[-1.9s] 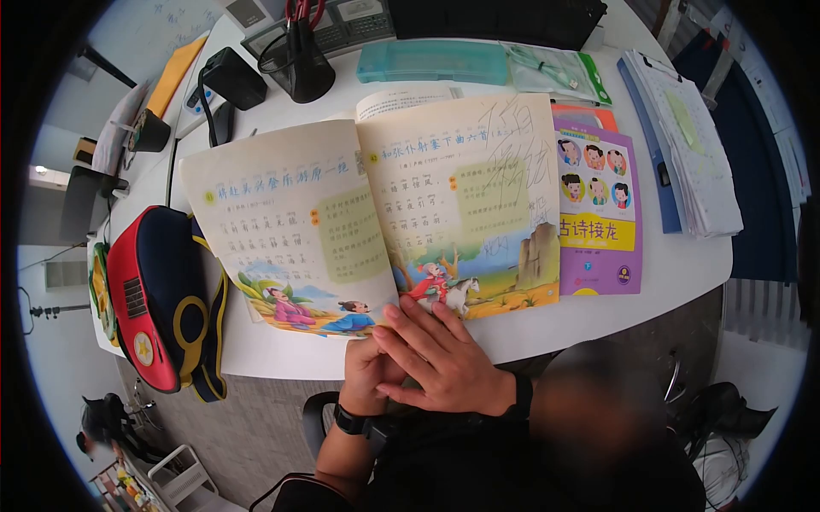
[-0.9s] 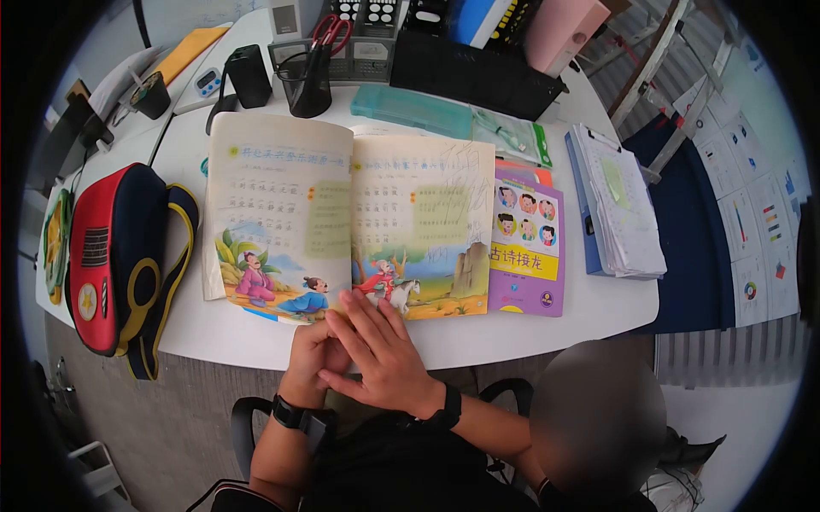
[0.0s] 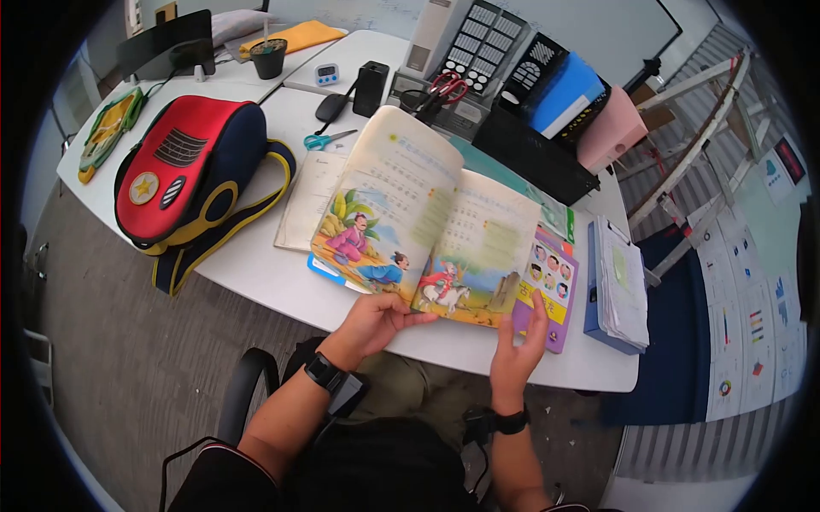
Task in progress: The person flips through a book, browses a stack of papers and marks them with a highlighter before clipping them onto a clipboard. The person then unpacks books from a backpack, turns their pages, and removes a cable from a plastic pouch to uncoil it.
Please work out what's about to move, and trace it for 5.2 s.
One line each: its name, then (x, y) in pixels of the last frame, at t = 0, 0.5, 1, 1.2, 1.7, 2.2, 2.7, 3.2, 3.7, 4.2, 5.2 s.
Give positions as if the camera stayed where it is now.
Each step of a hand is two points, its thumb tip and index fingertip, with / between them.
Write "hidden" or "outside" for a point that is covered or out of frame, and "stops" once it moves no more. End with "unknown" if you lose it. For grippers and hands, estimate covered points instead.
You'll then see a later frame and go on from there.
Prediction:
blue illustrated poetry book: (436, 237) (437, 236) (442, 247) (437, 248) (438, 249) (444, 247) (444, 250) (448, 250) (450, 254) stops
left hand: (407, 304)/(426, 288) (402, 304)/(415, 300) (398, 299)/(420, 293) (399, 278)/(421, 268) (403, 289)/(421, 281) (396, 283)/(425, 286) (398, 287)/(416, 278) (403, 291)/(424, 286) (407, 296)/(425, 292) (403, 291)/(425, 290) (415, 316)/(422, 313)
right hand: (506, 316)/(530, 296) (537, 301)/(527, 290) (523, 297)/(504, 278) (523, 290)/(502, 270) (529, 295)/(509, 274) (536, 294)/(516, 272) (534, 297)/(514, 276) (552, 295)/(529, 283) (525, 306)/(535, 287) (515, 311)/(536, 284) (535, 315)/(540, 289)

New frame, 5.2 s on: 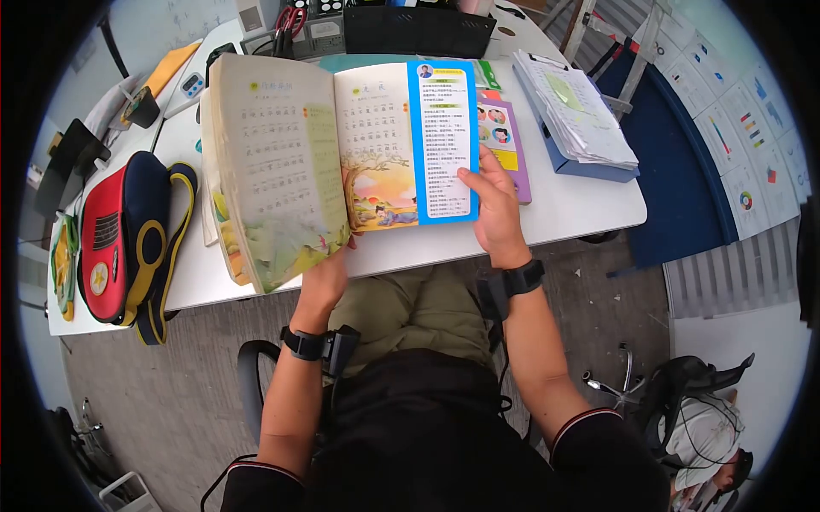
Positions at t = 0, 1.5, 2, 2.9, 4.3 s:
blue illustrated poetry book: (343, 156) (489, 145) (505, 145) (328, 183) (359, 179)
purple poetry book: (502, 148) (419, 141) (480, 135) (307, 129) hidden
left hand: (343, 235)/(350, 228) (420, 186)/(408, 162) (465, 205)/(452, 179) (263, 144)/(265, 119) (345, 105)/(313, 146)
right hand: (461, 169)/(456, 140) (517, 167)/(522, 161) (517, 169)/(529, 156) (371, 147)/(400, 102) (388, 82)/(395, 106)

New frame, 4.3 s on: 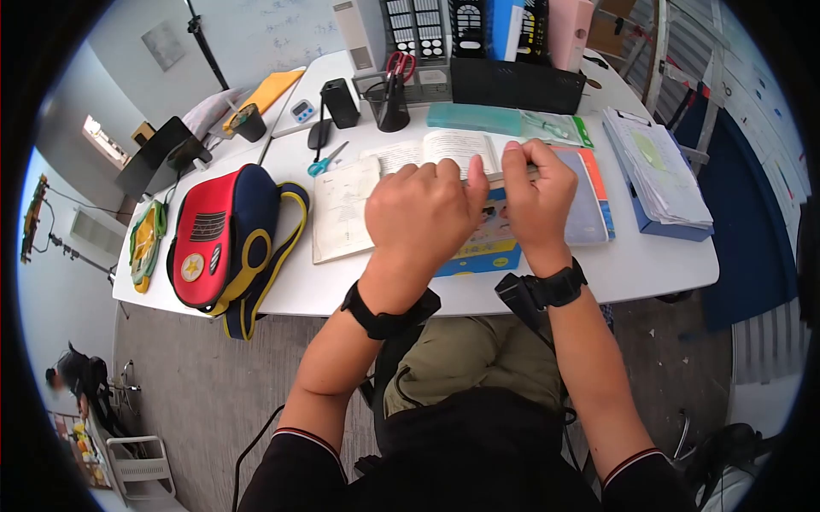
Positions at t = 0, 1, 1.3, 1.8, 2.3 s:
blue illustrated poetry book: (482, 230) (485, 236) (485, 236) (476, 221) (541, 142)
right hand: (509, 148)/(513, 169) (497, 153)/(508, 184) (499, 151)/(504, 181) (483, 231)/(486, 214) (567, 163)/(561, 156)

